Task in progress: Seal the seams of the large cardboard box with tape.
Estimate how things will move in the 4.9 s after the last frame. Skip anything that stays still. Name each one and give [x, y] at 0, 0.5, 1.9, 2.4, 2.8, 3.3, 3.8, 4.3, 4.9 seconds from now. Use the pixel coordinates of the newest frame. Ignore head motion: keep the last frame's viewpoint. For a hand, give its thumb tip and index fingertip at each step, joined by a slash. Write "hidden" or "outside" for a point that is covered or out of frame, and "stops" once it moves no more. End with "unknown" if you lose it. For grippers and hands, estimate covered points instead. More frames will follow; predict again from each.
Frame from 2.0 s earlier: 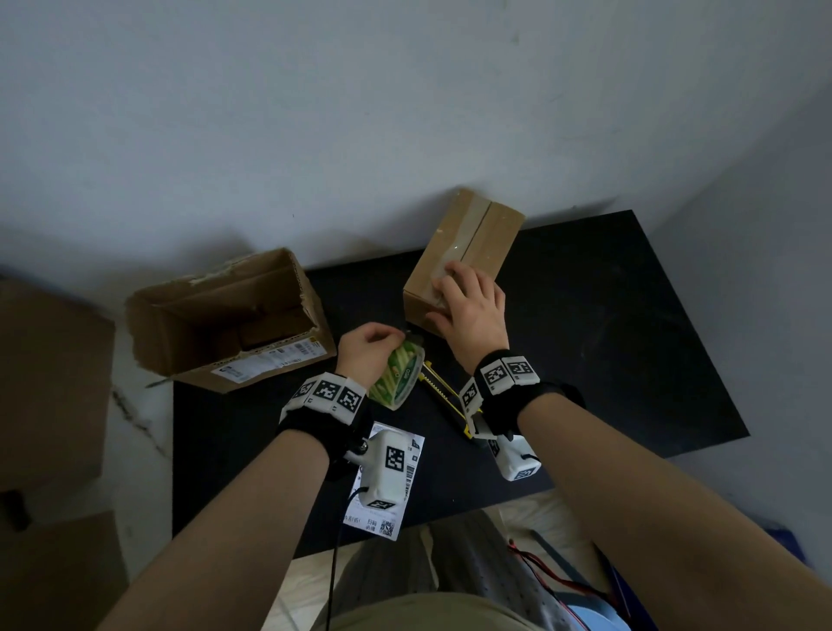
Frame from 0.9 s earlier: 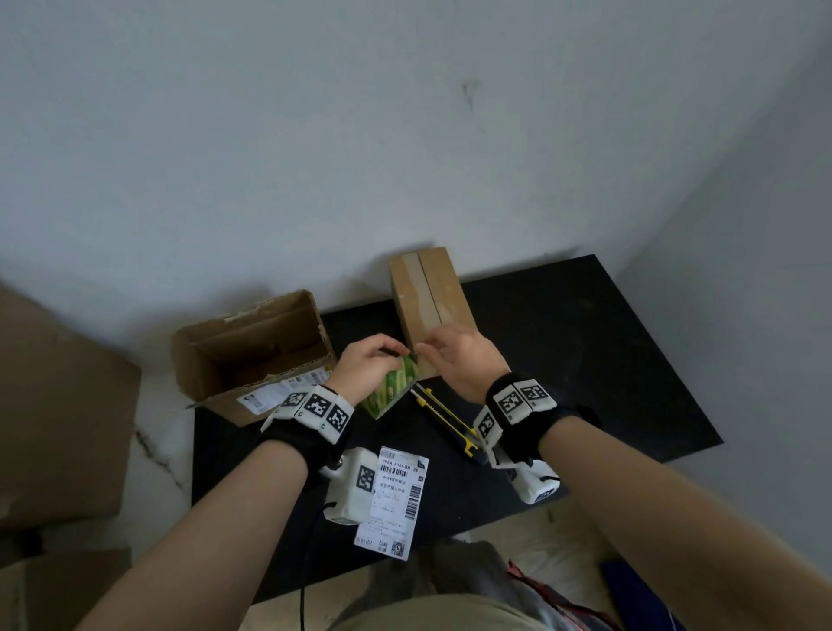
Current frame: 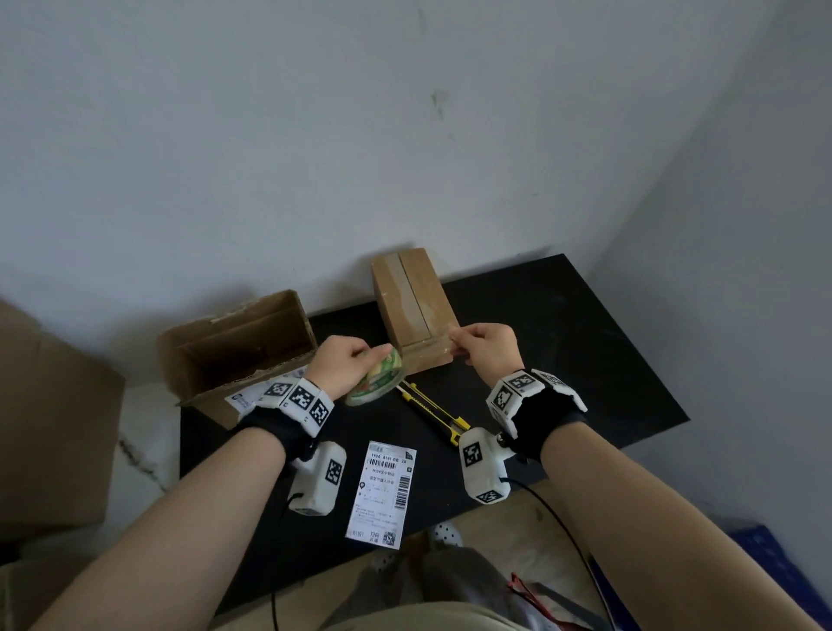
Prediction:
yellow and black utility knife: [435, 412] [435, 412] [435, 412] [435, 412] [435, 412] [435, 412] [424, 405] [428, 408] [418, 376]
left hand: [390, 345]/[375, 373] [407, 337]/[388, 364] [407, 333]/[385, 359] [386, 329]/[377, 360] [380, 348]/[377, 348] [381, 352]/[381, 347] [370, 356]/[376, 347] [369, 353]/[377, 345] [373, 346]/[375, 346]
right hand: [454, 326]/[449, 338] [460, 324]/[461, 338] [459, 319]/[461, 329] [415, 353]/[401, 321] [419, 360]/[399, 323] [426, 360]/[405, 328] [430, 408]/[437, 384] [436, 420]/[445, 400] [417, 396]/[426, 374]

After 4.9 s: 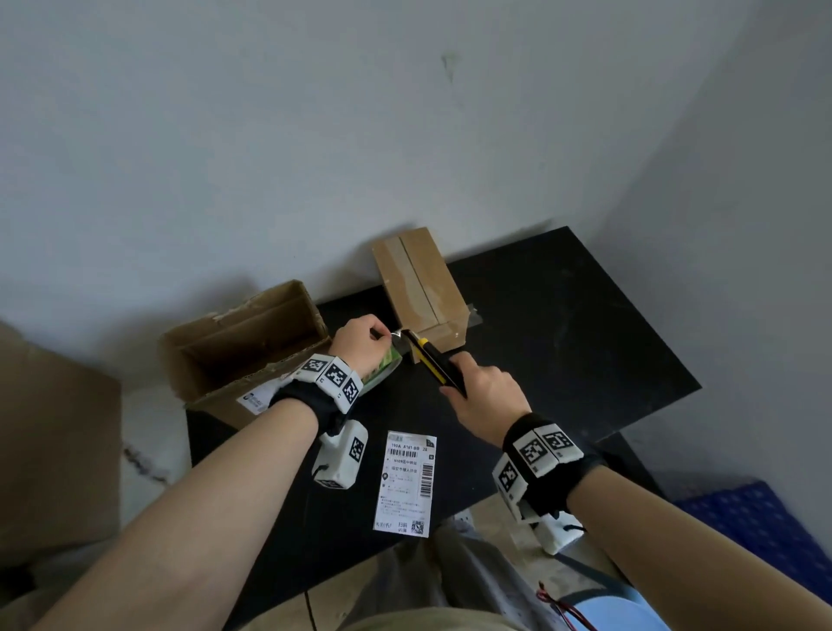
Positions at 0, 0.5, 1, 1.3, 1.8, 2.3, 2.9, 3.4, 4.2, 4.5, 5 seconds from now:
clear tape roll with green core: [380, 364] [380, 368] [384, 364] [387, 366] [383, 364] [379, 360] [382, 355] [374, 363] [387, 385] [379, 373] [377, 375]
yellow and black utility knife: [439, 364] [426, 369] [436, 392] [443, 403] [441, 401] [454, 402] [454, 402] [454, 402] [454, 402] [454, 402] [435, 402]
left hand: [388, 335]/[390, 335] [389, 333]/[388, 336] [389, 329]/[391, 331] [389, 338]/[393, 334] [395, 350]/[393, 335] [396, 353]/[388, 335] [398, 356]/[392, 340] [396, 363]/[391, 353] [392, 351]/[396, 353] [385, 339]/[387, 342] [383, 341]/[384, 343]
right hand: [442, 385]/[448, 361] [428, 387]/[437, 372] [445, 403]/[447, 389] [449, 418]/[448, 397] [452, 410]/[449, 388] [438, 351]/[407, 305] [444, 348]/[412, 306] [442, 342]/[415, 304] [441, 342]/[414, 305] [449, 348]/[436, 328] [440, 414]/[443, 386]

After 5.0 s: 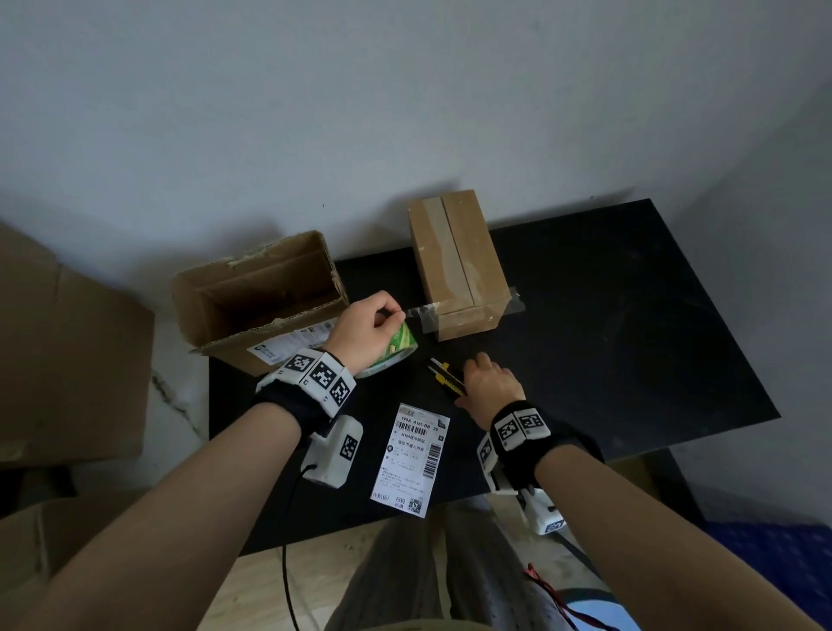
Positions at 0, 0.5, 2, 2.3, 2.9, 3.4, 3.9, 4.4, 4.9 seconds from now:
clear tape roll with green core: [391, 347] [390, 364] [391, 356] [394, 358] [383, 357] [388, 380] [384, 385] [402, 389] [426, 394]
yellow and black utility knife: [452, 383] [451, 357] [459, 375] [469, 394] stops
left hand: [402, 312]/[403, 313] [404, 320]/[405, 322] [402, 319]/[403, 320] [403, 319]/[405, 320] [394, 330]/[395, 330] [404, 363]/[404, 353] [420, 398]/[424, 364] [425, 347]/[421, 328] [446, 323]/[429, 289]
right hand: [456, 396]/[466, 365] [448, 370]/[459, 351] [462, 386]/[469, 369] [455, 340]/[445, 322] [443, 339]/[419, 293] [455, 335]/[431, 289] [459, 338]/[437, 285] [491, 331]/[479, 276] [518, 331]/[510, 272]

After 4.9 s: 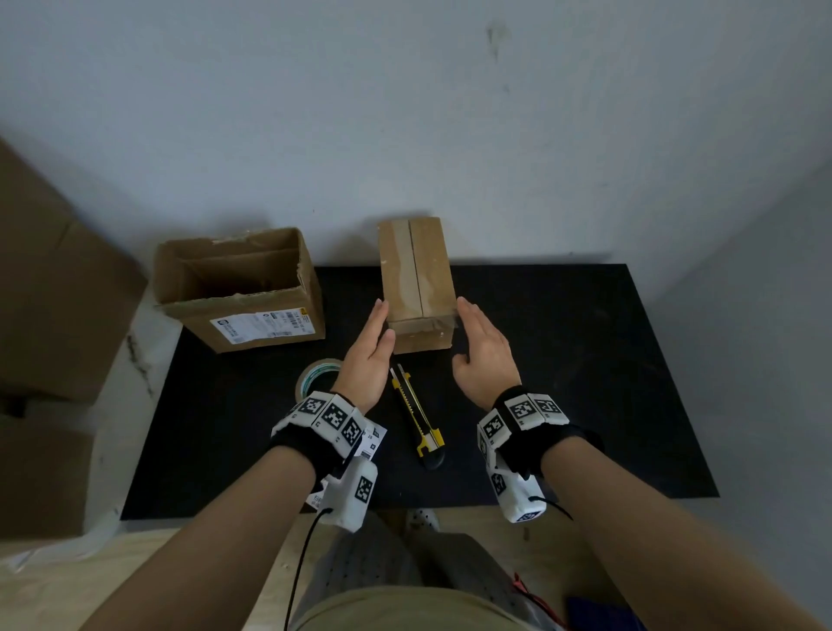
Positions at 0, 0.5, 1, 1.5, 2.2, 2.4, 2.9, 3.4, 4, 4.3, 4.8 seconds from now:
closed taped cardboard box: [417, 282] [417, 282] [417, 282] [417, 282] [417, 282] [417, 282] [417, 282] [411, 272] [416, 299] [425, 291] [430, 292]
left hand: [391, 328]/[385, 296] [372, 331]/[378, 293] [385, 327]/[388, 296] [387, 322]/[392, 302] [396, 329]/[390, 304] [392, 327]/[389, 304] [378, 328]/[391, 300] [351, 311]/[400, 278] [384, 307]/[417, 264] [399, 299]/[408, 255] [401, 267]/[398, 243]
right hand: [460, 352]/[462, 296] [483, 324]/[476, 295] [459, 318]/[449, 295] [463, 314]/[450, 298] [417, 329]/[426, 294] [415, 323]/[421, 289] [469, 308]/[468, 276] [375, 318]/[453, 278] [447, 338]/[457, 280] [480, 311]/[479, 274] [464, 335]/[465, 327]

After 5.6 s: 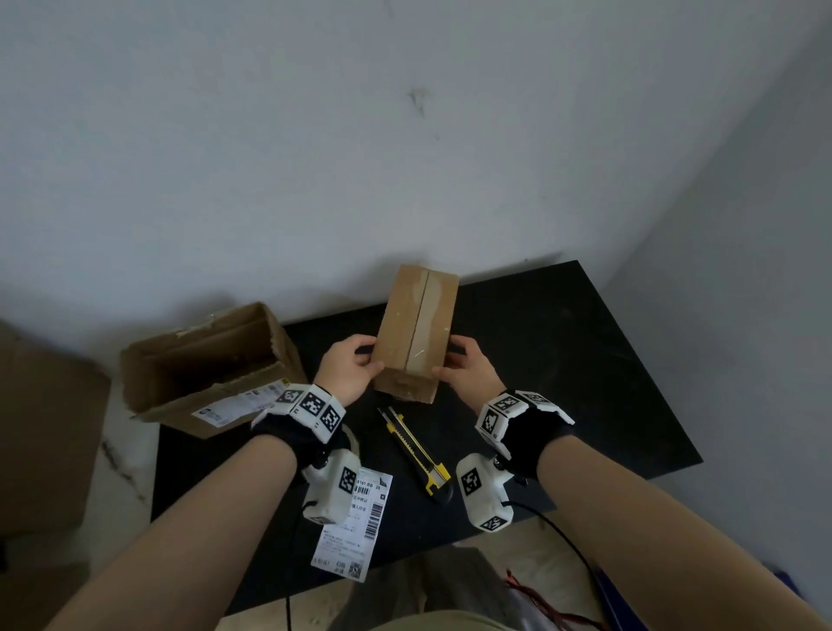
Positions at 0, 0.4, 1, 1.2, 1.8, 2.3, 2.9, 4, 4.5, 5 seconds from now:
clear tape roll with green core: [343, 442] [340, 442] [334, 443] [333, 443] [336, 441] [337, 433] [338, 429] [323, 400] [320, 388] [322, 385]
left hand: [382, 364]/[377, 338] [393, 369]/[383, 344] [353, 422]/[353, 411] [333, 460]/[335, 441] [333, 472]/[345, 454] [330, 467]/[338, 454] [315, 478]/[327, 445] [312, 472]/[321, 454] [310, 467]/[315, 441] [310, 462]/[315, 446]
right hand: [431, 370]/[450, 336] [446, 354]/[448, 323] [448, 387]/[453, 384] [413, 421]/[420, 413] [375, 465]/[363, 450] [352, 440]/[344, 418] [346, 449]/[332, 418] [313, 466]/[311, 431] [313, 447]/[308, 429] [324, 420]/[311, 425]

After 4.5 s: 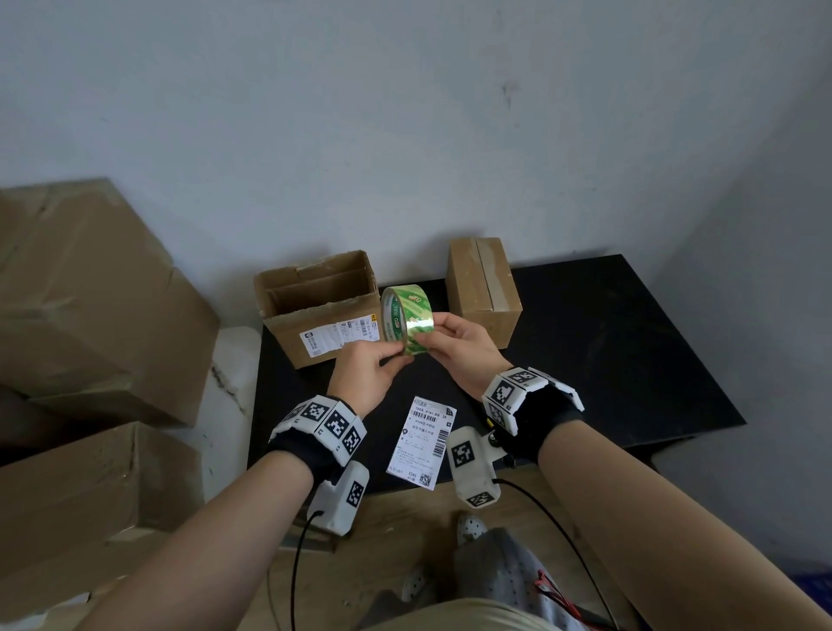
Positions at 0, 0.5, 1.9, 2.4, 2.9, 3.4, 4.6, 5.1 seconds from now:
clear tape roll with green core: [407, 317] [409, 314] [408, 307] [411, 309] [410, 307] [407, 310] [424, 349] [419, 362]
left hand: [409, 357]/[413, 339] [409, 355]/[412, 345] [405, 355]/[408, 347] [411, 355]/[411, 346] [411, 354]/[411, 340] [412, 357]/[411, 346] [426, 354]/[431, 341] [429, 360]/[427, 328]
right hand: [416, 337]/[412, 324] [425, 318]/[416, 318] [425, 324]/[409, 316] [423, 331]/[411, 311] [423, 322]/[410, 305] [432, 319]/[412, 306] [433, 333]/[431, 333] [445, 326]/[441, 327]

